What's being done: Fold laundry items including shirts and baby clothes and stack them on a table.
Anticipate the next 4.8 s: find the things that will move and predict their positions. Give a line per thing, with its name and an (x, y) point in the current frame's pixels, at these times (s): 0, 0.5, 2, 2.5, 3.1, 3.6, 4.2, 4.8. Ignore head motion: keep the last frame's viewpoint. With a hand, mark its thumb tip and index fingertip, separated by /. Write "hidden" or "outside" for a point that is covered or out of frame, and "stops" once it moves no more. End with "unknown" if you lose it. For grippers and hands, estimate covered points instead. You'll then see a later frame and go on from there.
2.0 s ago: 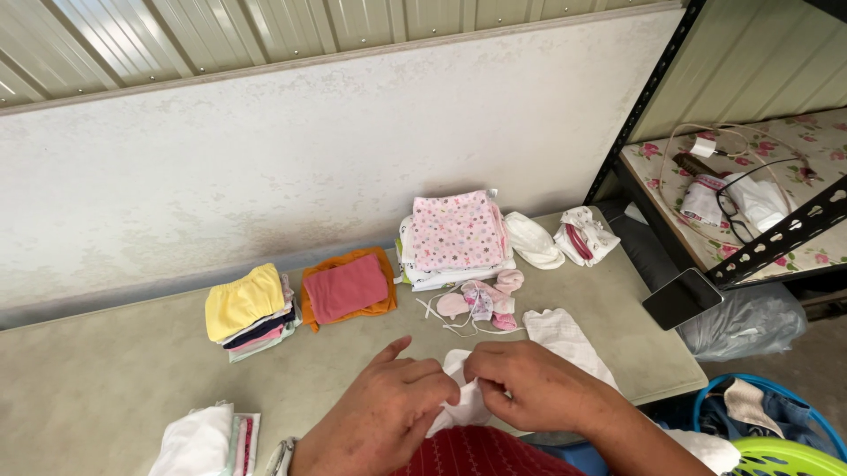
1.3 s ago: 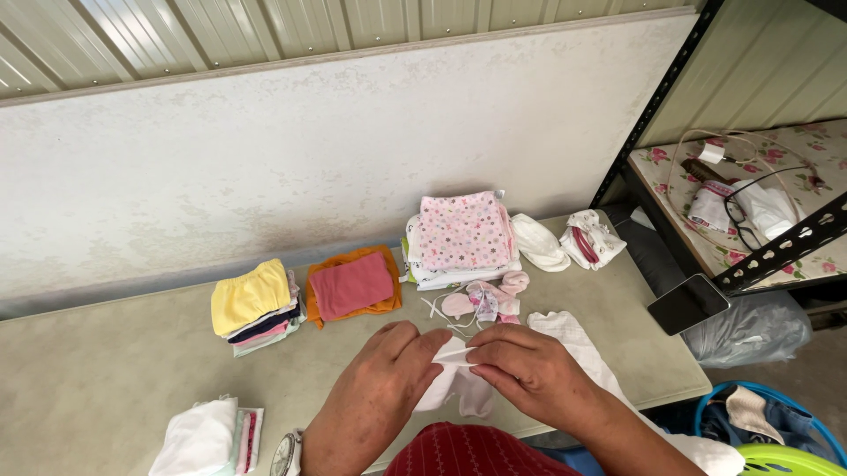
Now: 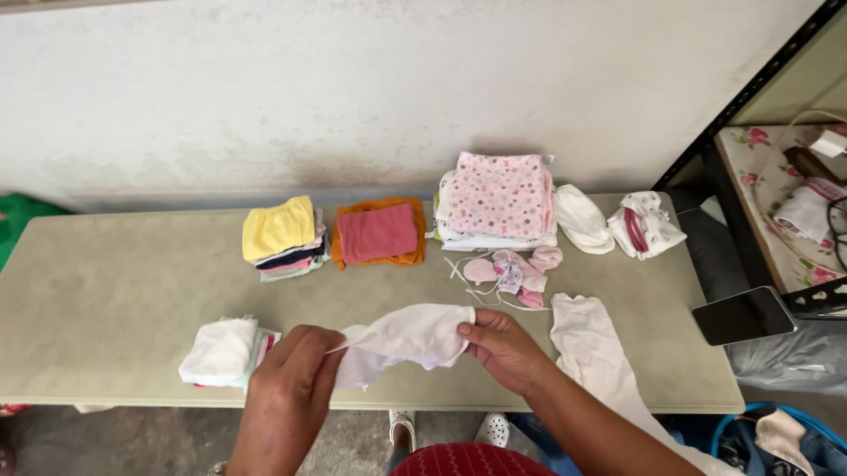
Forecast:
white baby shirt with ties: (404, 338) (362, 372) (408, 321) (420, 319) (418, 298) (423, 302) stops
left hand: (341, 352)/(337, 345) (282, 401)/(275, 397) (363, 290)/(360, 283) (386, 361)/(395, 355) (401, 328)/(396, 323) (400, 331)/(399, 329) (405, 332)/(400, 332) (399, 327)/(395, 325)
right hand: (462, 325)/(448, 321) (452, 363)/(448, 347) (458, 279)/(461, 267) (456, 385)/(445, 376) (453, 327)/(462, 308) (460, 323)/(469, 313) (452, 321)/(452, 322) (471, 320)/(476, 320)

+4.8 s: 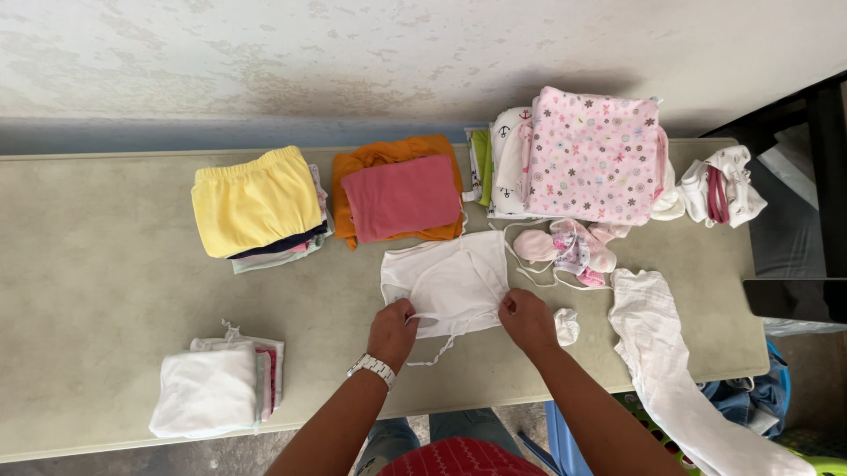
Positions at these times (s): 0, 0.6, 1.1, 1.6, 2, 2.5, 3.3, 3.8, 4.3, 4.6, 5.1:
white baby shirt with ties: (446, 283) (448, 283) (447, 282) (451, 282) (453, 284) (452, 306) (449, 293) (439, 316) (441, 332) stops
left hand: (417, 319)/(412, 316) (414, 318)/(410, 315) (414, 319)/(408, 315) (418, 318)/(411, 320) (400, 333)/(401, 326) (395, 363)/(399, 355) (399, 316)/(395, 315) (383, 313)/(369, 294) (379, 331)/(385, 326) (452, 359)/(455, 321) (455, 363)/(463, 317)
right hand: (503, 307)/(508, 307) (516, 303)/(516, 306) (502, 299)/(509, 296) (513, 306)/(518, 292) (523, 302)/(522, 291) (520, 350)/(524, 332) (505, 312)/(509, 302) (496, 293)/(504, 274) (505, 327)/(498, 310) (488, 324)/(502, 307) (491, 325)/(502, 314)

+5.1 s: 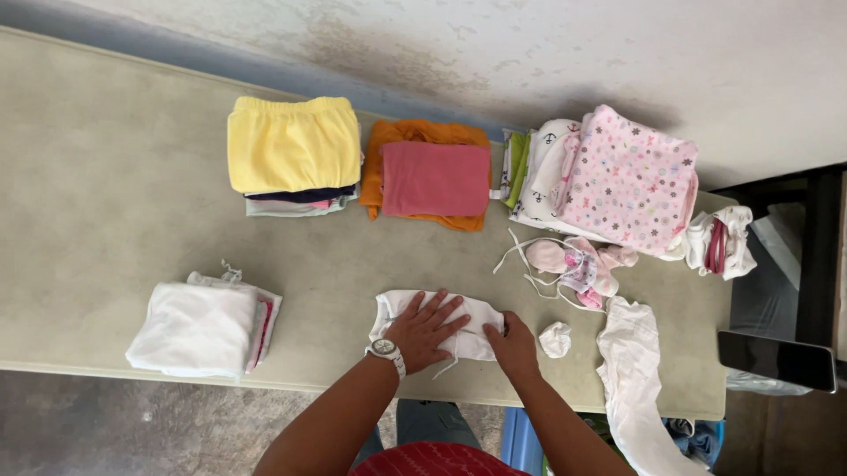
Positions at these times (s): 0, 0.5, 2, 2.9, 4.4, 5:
white baby shirt with ties: (437, 325) (418, 332) (317, 327) (128, 355) hidden (246, 344)
long white cloth: (633, 401) (633, 401) (633, 401) (633, 401) (710, 434) outside
left hand: (449, 357)/(466, 314) (411, 332)/(417, 323) (346, 318)/(348, 308) (224, 337)/(129, 329) unknown
right hand: (487, 327)/(499, 319) (457, 318)/(459, 314) (382, 378)/(373, 361) (412, 374)/(411, 369) (618, 373)/(629, 366) (762, 439)/(741, 434)

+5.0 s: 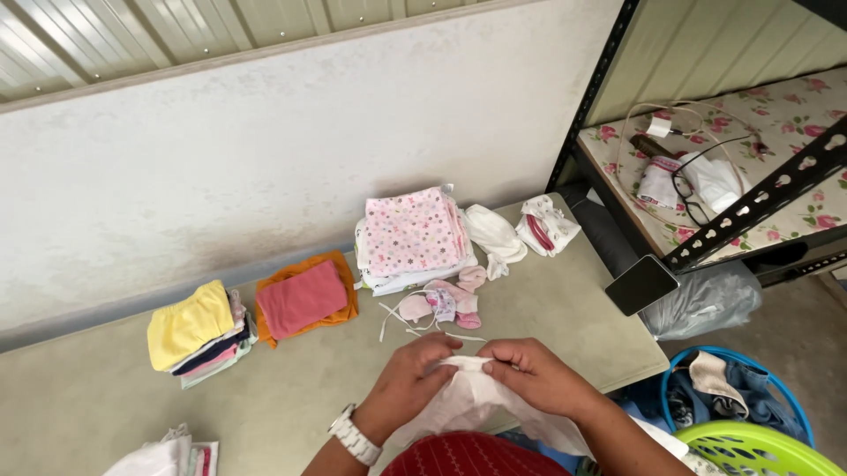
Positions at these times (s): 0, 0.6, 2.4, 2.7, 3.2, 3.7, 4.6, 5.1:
long white cloth: (479, 399) (348, 467) (325, 380) (278, 425) (242, 422) (233, 406) (237, 410) (252, 400)
left hand: (449, 372)/(451, 357) (377, 373)/(375, 367) (126, 448)/(118, 443) (272, 358)/(264, 340) (314, 404)/(318, 397) (302, 387)/(289, 383) (117, 413)/(126, 395) (166, 410)/(165, 376)
right hand: (485, 368)/(475, 373) (408, 379)/(402, 356) (585, 359)/(582, 355) (439, 353)/(431, 348) (352, 385)/(348, 382) (355, 350)/(343, 335) (469, 302)/(469, 292) (461, 302)/(460, 291)

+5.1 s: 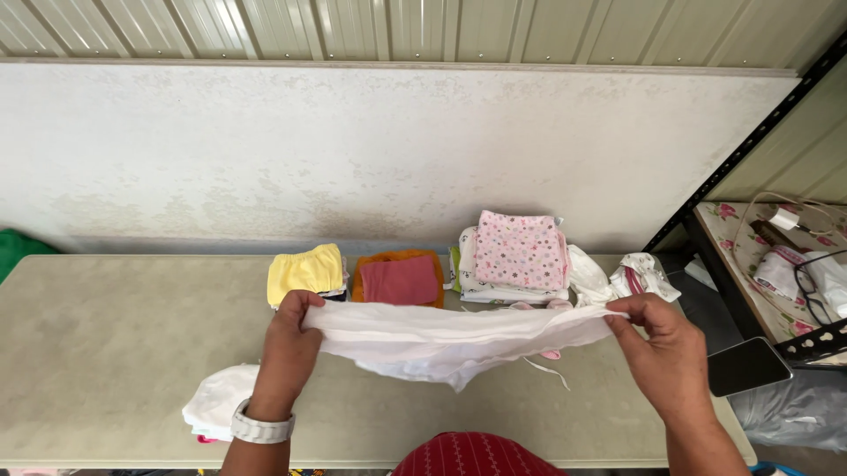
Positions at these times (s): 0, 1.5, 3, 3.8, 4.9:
long white cloth: (453, 338) (456, 338) (417, 346) (384, 316) (409, 390)
left hand: (313, 334)/(321, 305) (299, 323)/(297, 313) (424, 358)/(439, 347) (362, 440)/(363, 413) (393, 475)/(390, 470)
right hand: (608, 319)/(609, 308) (626, 317)/(632, 311) (438, 363)/(443, 330) (478, 356)/(465, 353) (490, 436)/(486, 430)

